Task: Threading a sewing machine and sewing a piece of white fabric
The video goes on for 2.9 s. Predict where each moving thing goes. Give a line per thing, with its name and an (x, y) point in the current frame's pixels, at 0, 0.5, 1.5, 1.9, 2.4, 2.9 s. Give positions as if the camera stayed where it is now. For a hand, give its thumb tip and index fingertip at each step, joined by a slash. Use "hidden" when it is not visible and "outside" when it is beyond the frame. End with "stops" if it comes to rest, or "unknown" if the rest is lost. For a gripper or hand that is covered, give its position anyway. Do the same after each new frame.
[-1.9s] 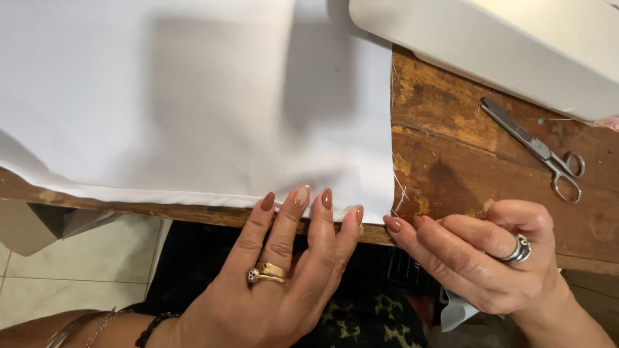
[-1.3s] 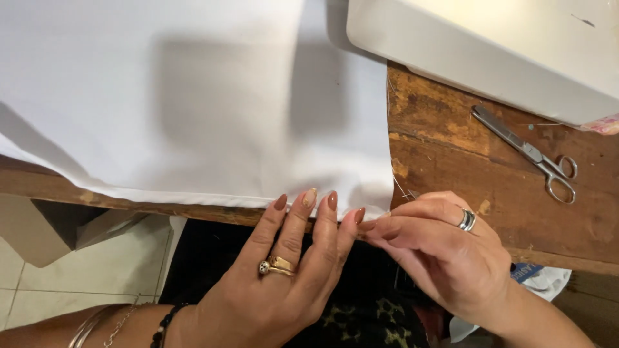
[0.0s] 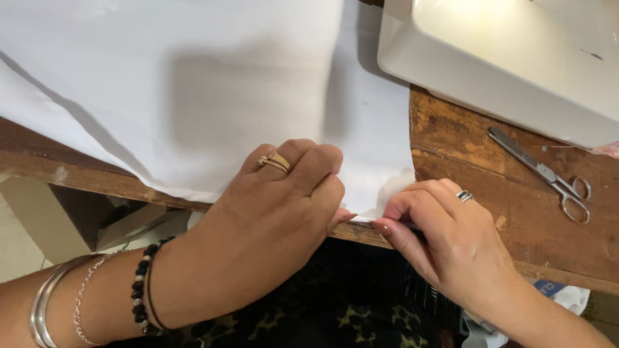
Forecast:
white fabric piece with folded hem: (218, 102) (214, 102) (187, 79) (123, 68) (225, 244) outside
left hand: (347, 208)/(317, 204) (321, 222)/(340, 205) (302, 236)/(346, 204) (294, 220)/(314, 191) unknown
right hand: (384, 222)/(394, 218) (393, 222)/(402, 215) (410, 231)/(420, 206) (470, 256)/(473, 221) outside outside

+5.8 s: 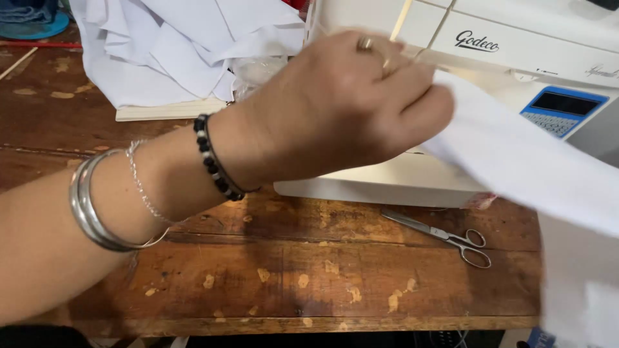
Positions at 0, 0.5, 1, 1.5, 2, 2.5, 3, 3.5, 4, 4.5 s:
white fabric piece with folded hem: (537, 174) (429, 183) (376, 175) (339, 147) (348, 131) (342, 131) (345, 126) (348, 125) (351, 134) (359, 147)
left hand: (396, 64)/(397, 106) (298, 133)/(309, 140) (277, 53)/(292, 61) (270, 46)/(300, 7) (325, 147)/(314, 95) (320, 150)/(286, 126) (343, 148)/(344, 88) (337, 147)/(349, 83) (341, 157)/(349, 81) (341, 156)/(351, 82)

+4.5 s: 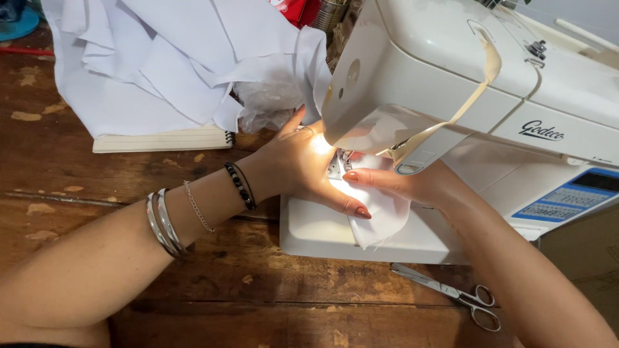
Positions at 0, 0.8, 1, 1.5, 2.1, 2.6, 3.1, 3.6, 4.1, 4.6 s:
right hand: (350, 172)/(348, 151) (348, 170)/(344, 149) (349, 175)/(341, 142) (342, 170)/(339, 151) (352, 171)/(349, 145) (346, 172)/(339, 144) (347, 170)/(347, 145) (350, 168)/(352, 160) (346, 173)/(352, 165) (343, 172)/(350, 145)

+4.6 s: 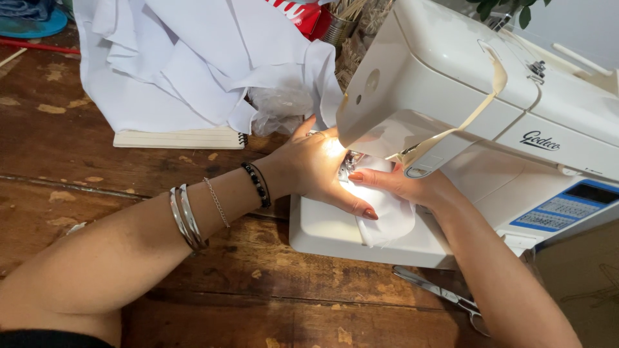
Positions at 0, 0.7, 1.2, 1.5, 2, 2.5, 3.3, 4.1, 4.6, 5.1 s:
left hand: (372, 217)/(378, 136) (370, 213)/(351, 150) (358, 183)/(345, 156) (354, 182)/(345, 157) (355, 176)/(350, 151) (358, 175)/(353, 153) (355, 176)/(351, 153) stops
right hand: (354, 173)/(360, 148) (354, 173)/(356, 162) (349, 171)/(373, 182) (353, 161)/(378, 175) (361, 169)/(367, 167) (360, 177)/(361, 156) (358, 175)/(358, 153) (364, 176)/(365, 167) (387, 160)/(388, 162) (380, 155)/(380, 164)

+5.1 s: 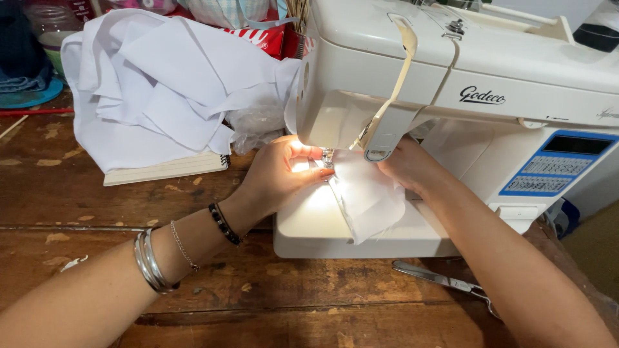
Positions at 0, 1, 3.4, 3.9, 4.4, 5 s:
white fabric piece with folded hem: (365, 191) (370, 184) (371, 180) (370, 178) (377, 183) (372, 219)
left hand: (333, 177)/(324, 157) (344, 203)/(312, 180) (352, 198)/(338, 137) (351, 197)/(336, 135) (349, 200)/(339, 137) (363, 270)/(322, 283)
right hand: (354, 149)/(359, 159) (355, 267)/(350, 223) unknown

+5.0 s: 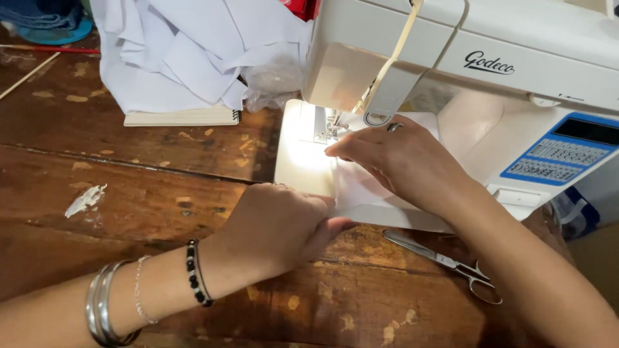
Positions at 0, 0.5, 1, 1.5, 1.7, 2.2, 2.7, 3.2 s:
white fabric piece with folded hem: (363, 179) (357, 180) (369, 190) (393, 140) (393, 137) (372, 143) (365, 139) (375, 148)
left hand: (345, 224)/(306, 231) (322, 206)/(311, 215) (317, 219)/(317, 223) (325, 192)/(286, 234) (322, 195)/(294, 226) (284, 216)/(306, 226) (309, 215)/(319, 226) (320, 211)/(326, 226)
right hand: (363, 163)/(333, 155) (339, 154)/(334, 158) (346, 163)/(345, 166) (354, 151)/(343, 148) (357, 149)/(338, 150) (352, 175)/(353, 184) (363, 174)/(340, 162) (358, 207)/(330, 194)

